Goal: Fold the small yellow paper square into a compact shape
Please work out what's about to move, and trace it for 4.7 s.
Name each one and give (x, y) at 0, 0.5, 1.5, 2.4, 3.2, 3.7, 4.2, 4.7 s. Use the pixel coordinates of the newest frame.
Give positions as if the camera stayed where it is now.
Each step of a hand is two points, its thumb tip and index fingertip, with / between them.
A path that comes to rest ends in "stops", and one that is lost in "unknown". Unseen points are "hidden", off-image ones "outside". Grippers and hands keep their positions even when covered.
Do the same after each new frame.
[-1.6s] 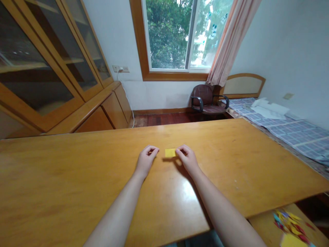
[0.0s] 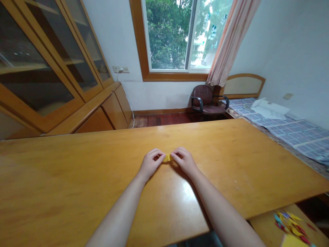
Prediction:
left hand: (164, 156)/(164, 159) (160, 151)/(160, 153) (167, 158)/(167, 150) (166, 156)/(166, 152) (162, 154)/(163, 154) (162, 154)/(161, 152) (162, 153)/(161, 144) (166, 159)/(169, 155)
right hand: (172, 155)/(172, 158) (176, 151)/(176, 155) (175, 152)/(175, 156) (170, 157)/(171, 157) (172, 156)/(172, 156) (175, 158)/(169, 155) (174, 152)/(175, 157) (174, 153)/(177, 151)

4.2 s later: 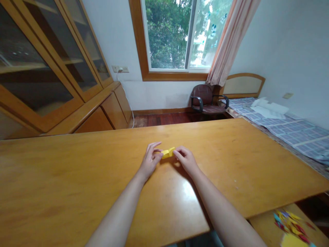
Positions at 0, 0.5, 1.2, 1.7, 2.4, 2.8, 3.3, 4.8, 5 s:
left hand: (162, 153)/(161, 144) (166, 159)/(169, 155) (167, 157)/(167, 157) (166, 156)/(166, 159) (164, 154)/(164, 155) (163, 153)/(164, 154) (163, 152)/(164, 154) (164, 155)/(165, 153) (164, 155)/(165, 153)
right hand: (174, 151)/(174, 157) (174, 153)/(177, 151) (171, 156)/(171, 157) (170, 156)/(170, 157) (173, 152)/(172, 153) (174, 152)/(173, 152) (174, 153)/(172, 149) (174, 154)/(172, 153) (174, 154)/(173, 152)

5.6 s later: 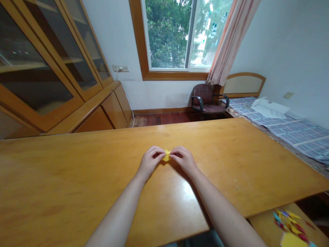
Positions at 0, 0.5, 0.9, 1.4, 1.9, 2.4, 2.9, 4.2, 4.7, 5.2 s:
left hand: (164, 154)/(165, 155) (166, 156)/(166, 156) (166, 156)/(166, 157) (166, 156)/(167, 157) (166, 157)/(167, 158) (167, 157)/(167, 157) (166, 156)/(167, 156) (170, 161)/(170, 155) (166, 158)/(169, 153) (167, 158)/(167, 154)

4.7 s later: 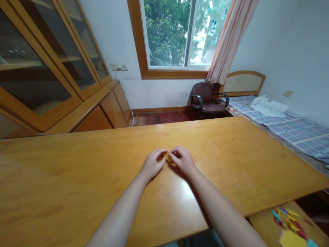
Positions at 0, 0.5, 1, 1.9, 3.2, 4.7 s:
right hand: (171, 155)/(171, 156) (169, 156)/(170, 155) (168, 157)/(170, 153) (169, 156)/(170, 156) (170, 157)/(172, 149) (171, 154)/(174, 148)

